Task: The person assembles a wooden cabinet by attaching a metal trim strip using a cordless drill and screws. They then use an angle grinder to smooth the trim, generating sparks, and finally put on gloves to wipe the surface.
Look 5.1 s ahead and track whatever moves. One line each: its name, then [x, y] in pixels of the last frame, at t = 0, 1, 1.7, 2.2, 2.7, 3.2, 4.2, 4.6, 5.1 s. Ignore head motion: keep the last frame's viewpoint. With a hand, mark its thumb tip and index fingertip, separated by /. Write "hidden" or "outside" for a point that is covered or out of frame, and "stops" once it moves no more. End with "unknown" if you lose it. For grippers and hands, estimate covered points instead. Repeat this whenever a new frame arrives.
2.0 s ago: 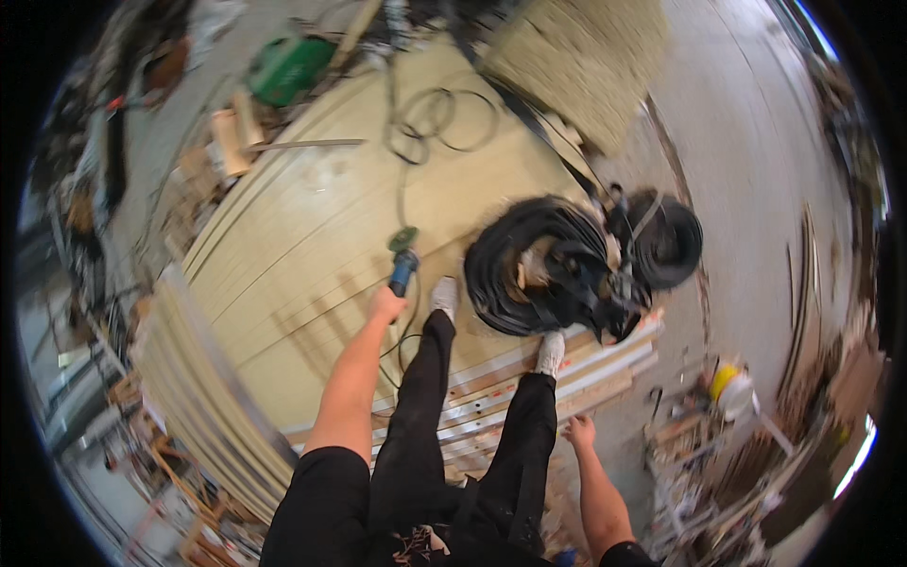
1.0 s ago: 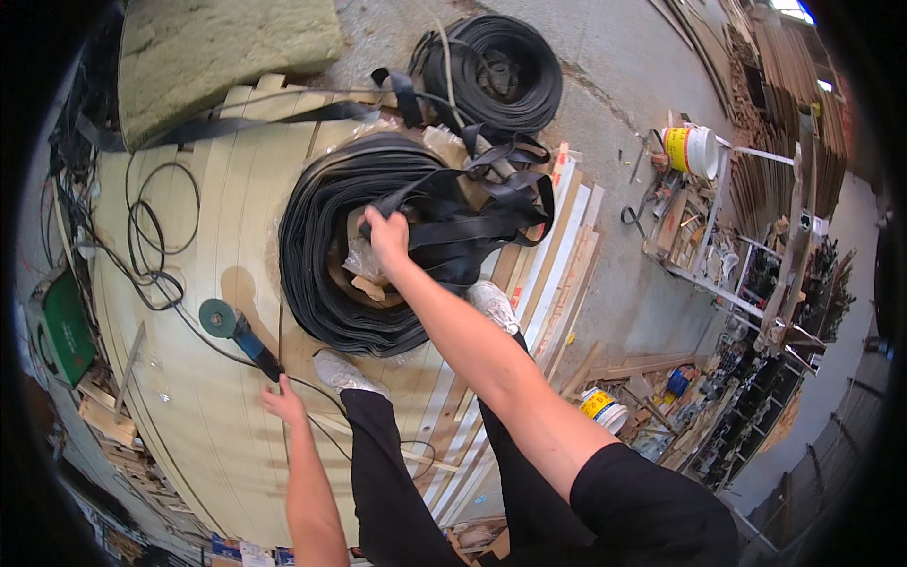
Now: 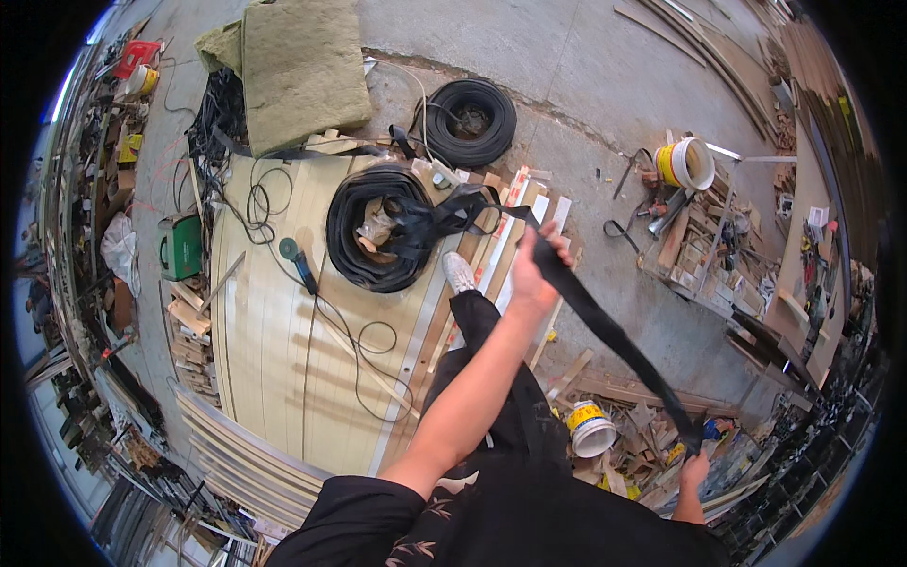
long black rubber strip: [595, 318] [643, 400] [661, 376] [664, 332] [689, 317] [679, 339] [746, 325] [750, 318] [750, 318]
pair of white work gloves with yellow cuffs: hidden hidden hidden [624, 532] [624, 532] [624, 532] [665, 508] [626, 533] [700, 512]
left hand: [537, 229]/[567, 231] [648, 437]/[672, 409] [660, 382]/[668, 366] [672, 343]/[687, 324] [702, 356]/[718, 339] [697, 385]/[703, 373] [791, 383]/[796, 371] [835, 346]/[839, 332] [730, 474]/[728, 466]
right hand: [696, 455]/[701, 449] [658, 423]/[658, 417] [691, 425]/[691, 416] [732, 392]/[735, 377] [737, 385]/[734, 373] [712, 429]/[707, 426] [658, 497]/[660, 495] [627, 520]/[623, 522] [688, 509]/[687, 506]

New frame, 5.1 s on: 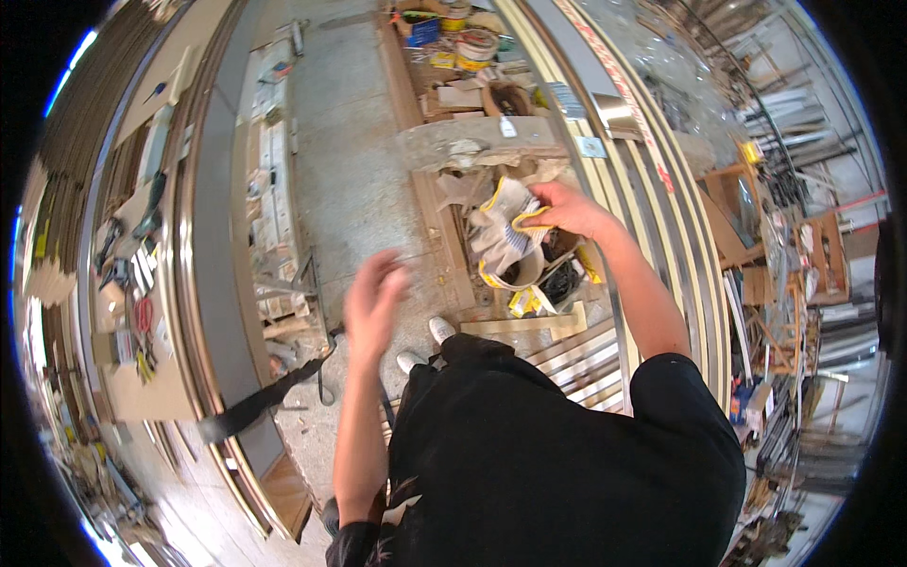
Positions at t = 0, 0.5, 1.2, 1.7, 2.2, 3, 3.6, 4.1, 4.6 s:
pair of white work gloves with yellow cuffs: [506, 234] [426, 266] [393, 288] [388, 305] [395, 305] [400, 305] hidden hidden hidden
left hand: [392, 273]/[388, 258] [433, 279]/[422, 269] [396, 286]/[392, 297] [413, 318]/[408, 324] [417, 315]/[409, 322] [396, 317]/[394, 330] [390, 296]/[407, 304] [429, 302]/[420, 291] [389, 251]/[392, 249]
right hand: [516, 225]/[513, 213] [448, 260]/[429, 237] [422, 293]/[401, 279] [395, 247]/[373, 272] [380, 291]/[375, 301] [380, 265]/[388, 255] [386, 299]/[393, 302] [415, 282]/[415, 285] [402, 254]/[408, 257]

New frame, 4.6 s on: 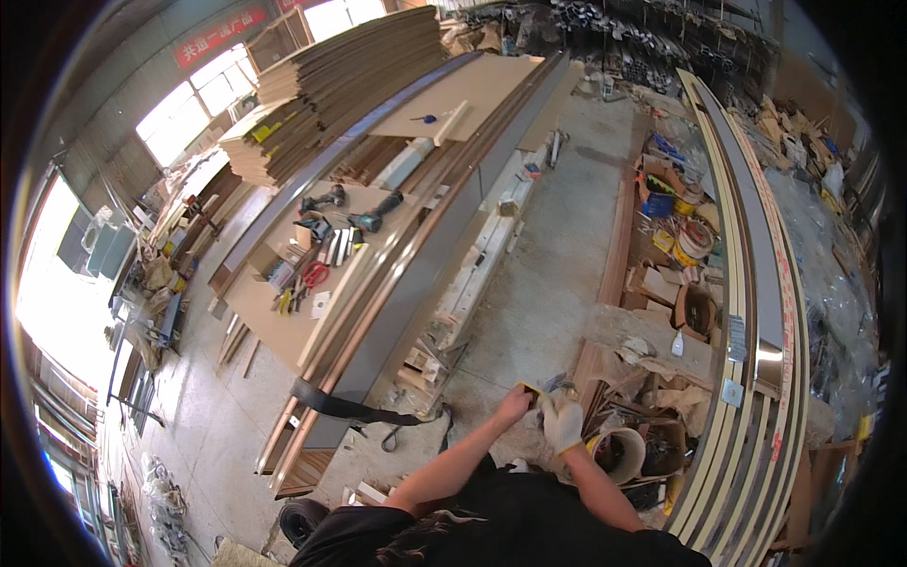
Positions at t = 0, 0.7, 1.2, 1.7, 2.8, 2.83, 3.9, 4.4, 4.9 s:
long black rubber strip: [343, 408] [343, 408] [343, 408] [343, 408] [343, 408] [343, 408] [305, 397] [250, 407] [220, 425]
left hand: [531, 391]/[534, 391] [542, 309]/[545, 312] [519, 257]/[516, 253] [461, 134]/[461, 134] [518, 185]/[510, 175] [508, 191]/[499, 181] [311, 391]/[298, 408] [264, 427]/[232, 421] [227, 532]/[213, 525]
right hand: [539, 402]/[541, 406] [515, 312]/[523, 319] [482, 179]/[489, 178] [487, 171]/[489, 173] [514, 197]/[515, 197] [504, 185]/[506, 185] [495, 258]/[491, 249] [231, 368]/[223, 381] [249, 179]/[241, 173]

